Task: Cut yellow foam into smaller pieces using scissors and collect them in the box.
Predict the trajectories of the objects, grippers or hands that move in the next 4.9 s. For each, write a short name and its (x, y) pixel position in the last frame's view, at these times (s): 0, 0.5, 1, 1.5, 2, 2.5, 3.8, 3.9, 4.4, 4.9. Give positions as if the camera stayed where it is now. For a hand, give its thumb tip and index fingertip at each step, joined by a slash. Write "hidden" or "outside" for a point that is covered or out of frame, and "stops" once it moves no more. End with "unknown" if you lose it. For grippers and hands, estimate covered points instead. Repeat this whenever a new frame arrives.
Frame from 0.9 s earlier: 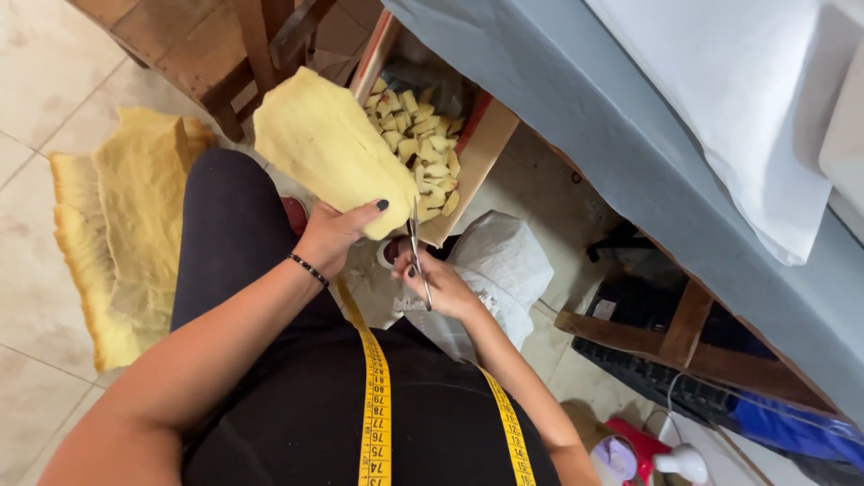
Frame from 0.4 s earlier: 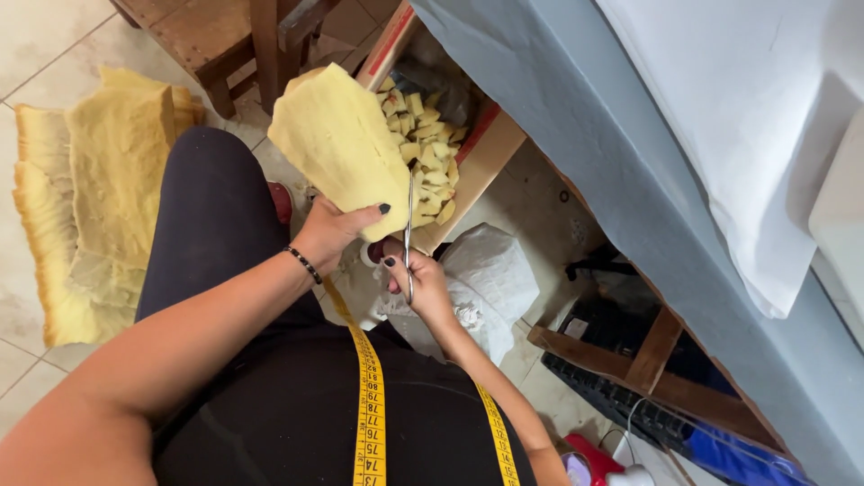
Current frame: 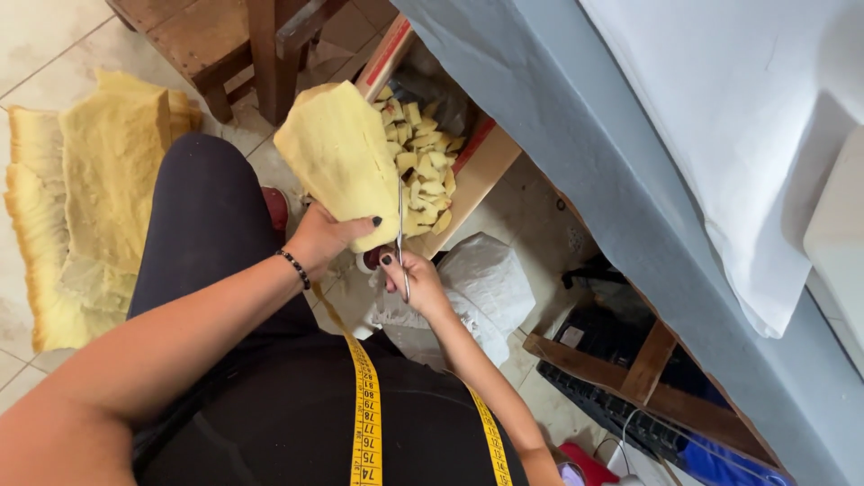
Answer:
yellow foam slab: (340, 159) (321, 133) (325, 145) (313, 149) (322, 155) (369, 240) (340, 232) (337, 232) (330, 216) (334, 226)
metal scissors: (400, 243) (399, 224) (399, 234) (393, 222) (390, 224) (468, 217) (408, 235) (404, 232) (418, 248) (401, 247)
left hand: (381, 219)/(369, 192) (369, 192)/(355, 178) (387, 203)/(367, 188) (367, 204)/(352, 192) (372, 215)/(353, 195) (354, 272)/(353, 232) (383, 199)/(374, 176) (381, 197)/(371, 178) (378, 195)/(372, 174) (389, 206)/(396, 182)
right hand: (384, 250)/(388, 280) (398, 235)/(395, 265) (374, 254)/(396, 256) (381, 243)/(387, 263) (378, 240)/(383, 264) (421, 229)/(428, 222) (389, 253)/(408, 260) (387, 254)/(402, 262) (407, 278)/(413, 271) (385, 273)/(399, 279)

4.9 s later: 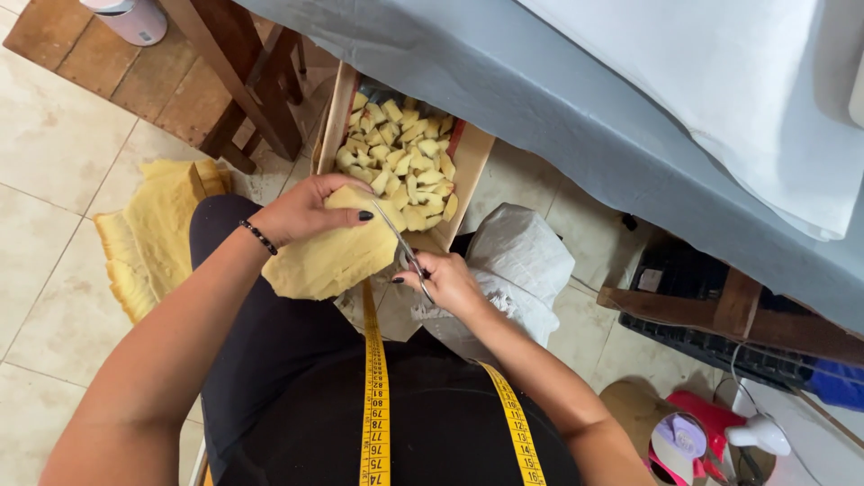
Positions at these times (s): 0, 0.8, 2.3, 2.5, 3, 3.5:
yellow foam slab: (332, 251) (336, 269) (334, 244) stops
metal scissors: (406, 251) (410, 259) (418, 221) (415, 224) (377, 190) (458, 211)
left hand: (371, 219)/(374, 192) (382, 232)/(386, 217) (376, 150)/(372, 142) (386, 174)/(383, 163) (354, 173)/(354, 164) (363, 155)/(364, 149)
right hand: (396, 281)/(414, 282) (390, 278)/(415, 261) (413, 245)/(419, 258) (410, 247)/(412, 258) (375, 213)/(391, 233) (456, 218)/(448, 249)

